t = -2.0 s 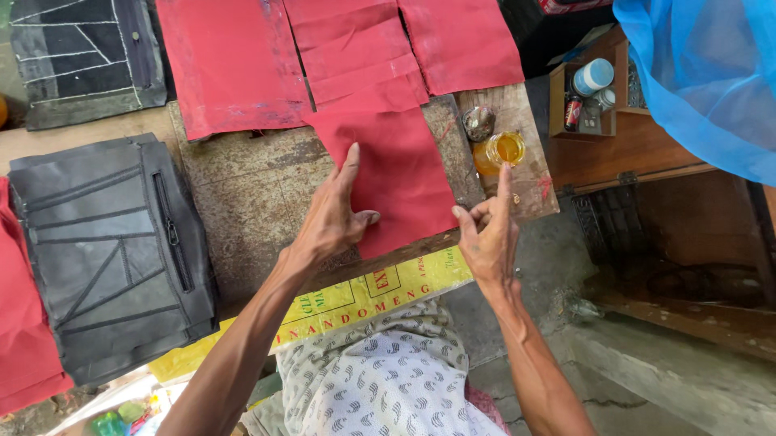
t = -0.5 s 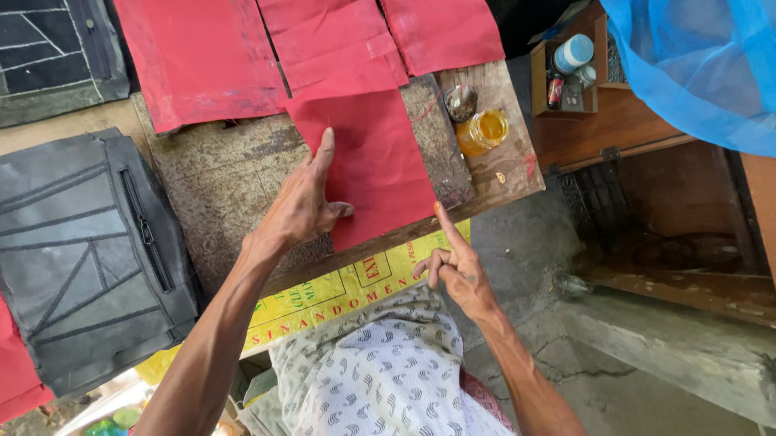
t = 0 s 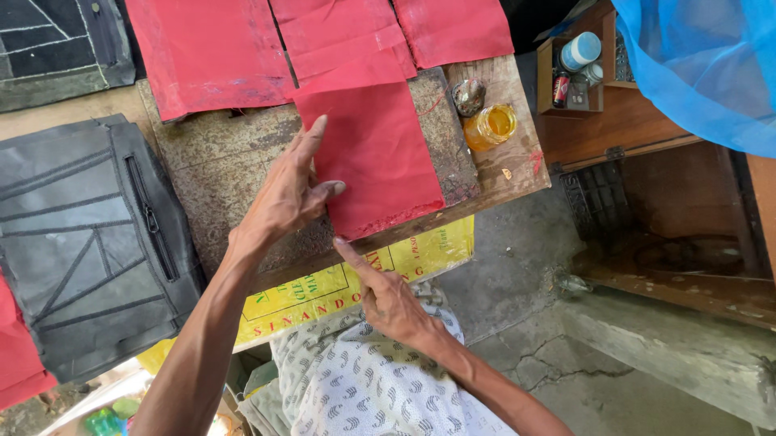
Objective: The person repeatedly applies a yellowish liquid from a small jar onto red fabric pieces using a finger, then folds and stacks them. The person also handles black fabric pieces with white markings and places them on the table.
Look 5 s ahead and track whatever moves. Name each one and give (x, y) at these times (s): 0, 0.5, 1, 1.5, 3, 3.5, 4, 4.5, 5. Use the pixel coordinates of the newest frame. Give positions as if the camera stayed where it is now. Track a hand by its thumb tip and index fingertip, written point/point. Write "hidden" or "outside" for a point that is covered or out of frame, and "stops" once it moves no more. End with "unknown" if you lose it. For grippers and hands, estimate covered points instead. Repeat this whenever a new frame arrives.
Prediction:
red fabric piece with glued edges: (373, 157) (370, 159) (364, 166) (363, 164) (371, 170) (369, 170) (364, 170) (362, 173) (360, 176)
left hand: (342, 189)/(317, 115) (337, 178)/(312, 115) (327, 109)/(313, 82) (306, 83)/(328, 69) (315, 227)/(305, 184) (313, 225)/(296, 178) (308, 226)/(291, 181) stops
right hand: (369, 289)/(344, 238) (380, 279)/(357, 224) (445, 255)/(434, 196) (384, 277)/(357, 217) (454, 190)/(505, 150) (461, 195)/(510, 160) (466, 195)/(516, 162) (498, 194)/(536, 169) (516, 158)/(490, 128)

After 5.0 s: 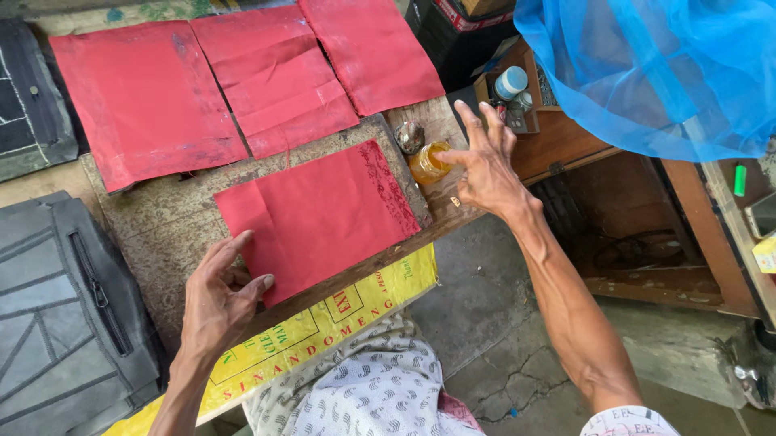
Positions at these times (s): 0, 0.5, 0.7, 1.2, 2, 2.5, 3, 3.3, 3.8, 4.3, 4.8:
left hand: (271, 280)/(252, 235) (268, 281)/(252, 238) (263, 284)/(246, 234) (262, 285)/(239, 228) (236, 264)/(228, 229) (240, 262)/(232, 233) (238, 263)/(228, 234) (239, 264)/(229, 232) (239, 263)/(230, 233) (253, 215)/(251, 198) (299, 185)/(324, 177)
right hand: (467, 186)/(438, 161) (477, 183)/(451, 165) (485, 181)/(458, 177) (415, 293)/(406, 231) (409, 278)/(400, 219) (331, 332)/(280, 285) (381, 280)/(352, 241) (419, 282)/(390, 231) (387, 301)/(356, 244) (317, 346)/(268, 304) (470, 188)/(436, 166)

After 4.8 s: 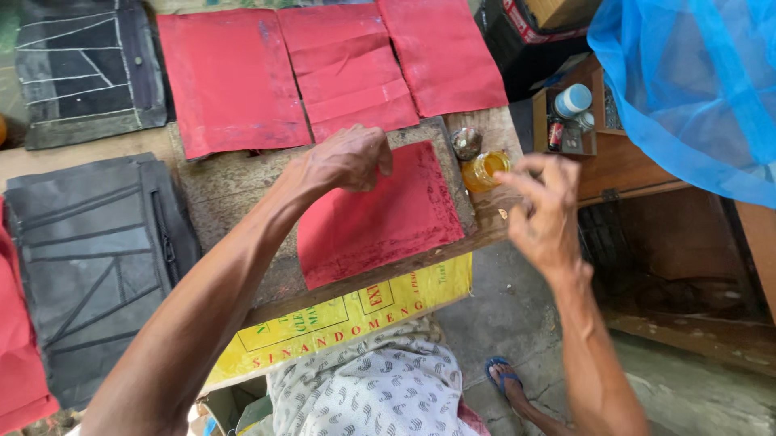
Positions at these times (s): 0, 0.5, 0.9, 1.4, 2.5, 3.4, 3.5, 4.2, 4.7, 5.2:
red fabric piece with glued edges: (378, 218) (404, 228) (435, 131) (382, 197) (379, 200) (373, 195) (371, 197) (380, 195) (380, 182) (382, 198)
left hand: (361, 177)/(384, 172) (361, 220)/(434, 184) (437, 165)/(417, 50) (360, 231)/(325, 165) (346, 210)/(322, 163) (341, 208)/(320, 160) (340, 209)/(322, 163) (352, 168)/(308, 109) (345, 126)/(313, 60) (334, 155)/(372, 142)
right hand: (529, 202)/(498, 176) (521, 187)/(495, 165) (535, 201)/(510, 182) (514, 253)/(511, 212) (398, 304)/(380, 249) (465, 288)/(444, 235) (459, 285)/(444, 230) (395, 326)/(359, 271) (431, 299)/(407, 243) (438, 304)/(429, 254)

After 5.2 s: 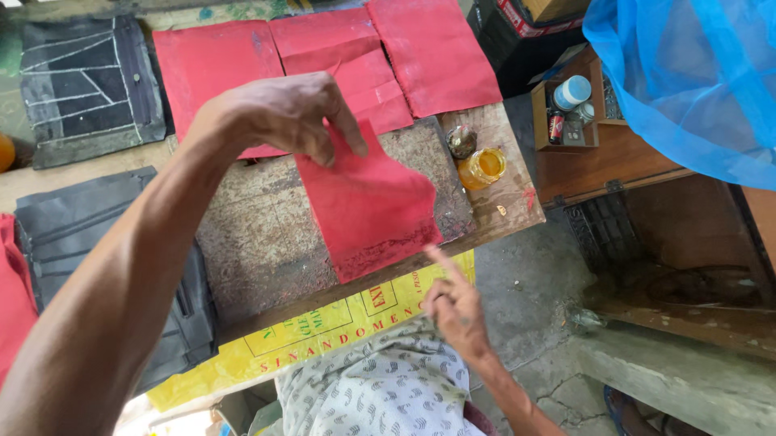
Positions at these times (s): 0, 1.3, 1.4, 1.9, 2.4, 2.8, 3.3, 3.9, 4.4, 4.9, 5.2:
red fabric piece with glued edges: (370, 203) (371, 211) (370, 210) (367, 211) (367, 212) (366, 215) (360, 212) (360, 215) (360, 214) (367, 226) (371, 228)
left hand: (318, 163)/(357, 148) (319, 262)/(307, 220) (317, 261)/(302, 215) (314, 266)/(294, 216) (314, 268)/(297, 220) (313, 268)/(295, 219) (308, 271)/(289, 218) (294, 255)/(263, 207) (280, 242)/(251, 205) (281, 241)/(258, 211) (316, 251)/(310, 225)
right hand: (434, 306)/(424, 257) (462, 225)/(507, 192) (459, 225)/(505, 192) (503, 205)/(525, 177) (510, 184)/(486, 170) (531, 192)/(514, 186) (438, 297)/(440, 236) (437, 285)/(444, 227) (352, 326)/(315, 274) (362, 330)/(326, 279) (398, 320)/(370, 278)

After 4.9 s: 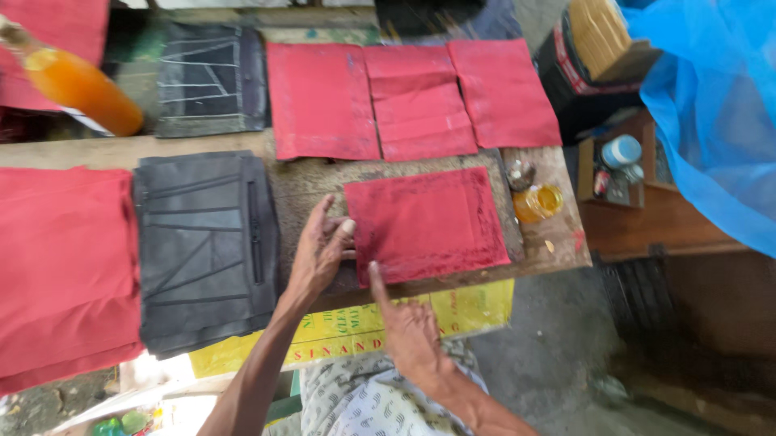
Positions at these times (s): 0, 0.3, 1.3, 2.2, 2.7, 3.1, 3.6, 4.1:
red fabric piece with glued edges: (427, 225) (432, 226) outside (219, 78) (227, 76) (220, 69) (221, 72) (226, 84)
left hand: (351, 223)/(332, 195) (380, 238)/(379, 213) outside (239, 118)/(188, 105) (247, 124)/(190, 106) (243, 123)/(185, 101) (249, 115)/(182, 89) (216, 97)/(191, 67)
right hand: (404, 322)/(384, 264) (440, 318)/(421, 273) (349, 1)/(320, 4) (257, 87)/(277, 8) (277, 37)/outside (292, 12)/outside (242, 117)/(205, 24) (248, 117)/(213, 31)

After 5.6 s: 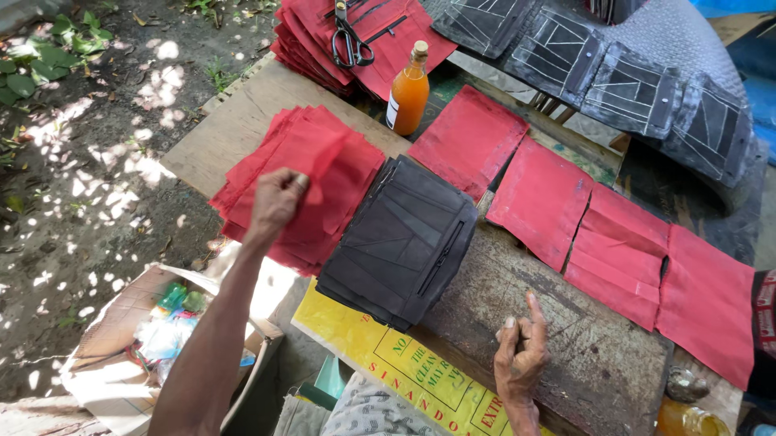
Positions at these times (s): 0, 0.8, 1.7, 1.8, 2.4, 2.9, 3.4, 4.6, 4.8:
plain red fabric piece: (313, 179) (505, 323) (497, 329) (495, 327) (490, 317) (492, 318) (488, 319) (580, 342) (566, 351)
red fabric piece with frayed edge: (310, 163) (488, 246) (480, 259) (478, 257) (492, 171) (287, 165) (279, 172) stops
left hand: (309, 175)/(311, 180) (479, 316)/(490, 312) (481, 219)/(473, 194) (470, 220)/(474, 197) (460, 163)/(461, 135) (268, 166)/(257, 130) (375, 333)/(382, 333) (519, 330)/(536, 299) (513, 340)/(536, 297)
right hand: (513, 319)/(534, 293) (552, 358)/(596, 342) (543, 360)/(588, 340) (542, 360)/(587, 341) (546, 363)/(589, 342) (550, 365)/(589, 343) (560, 369)/(601, 350) outside (613, 431)/outside

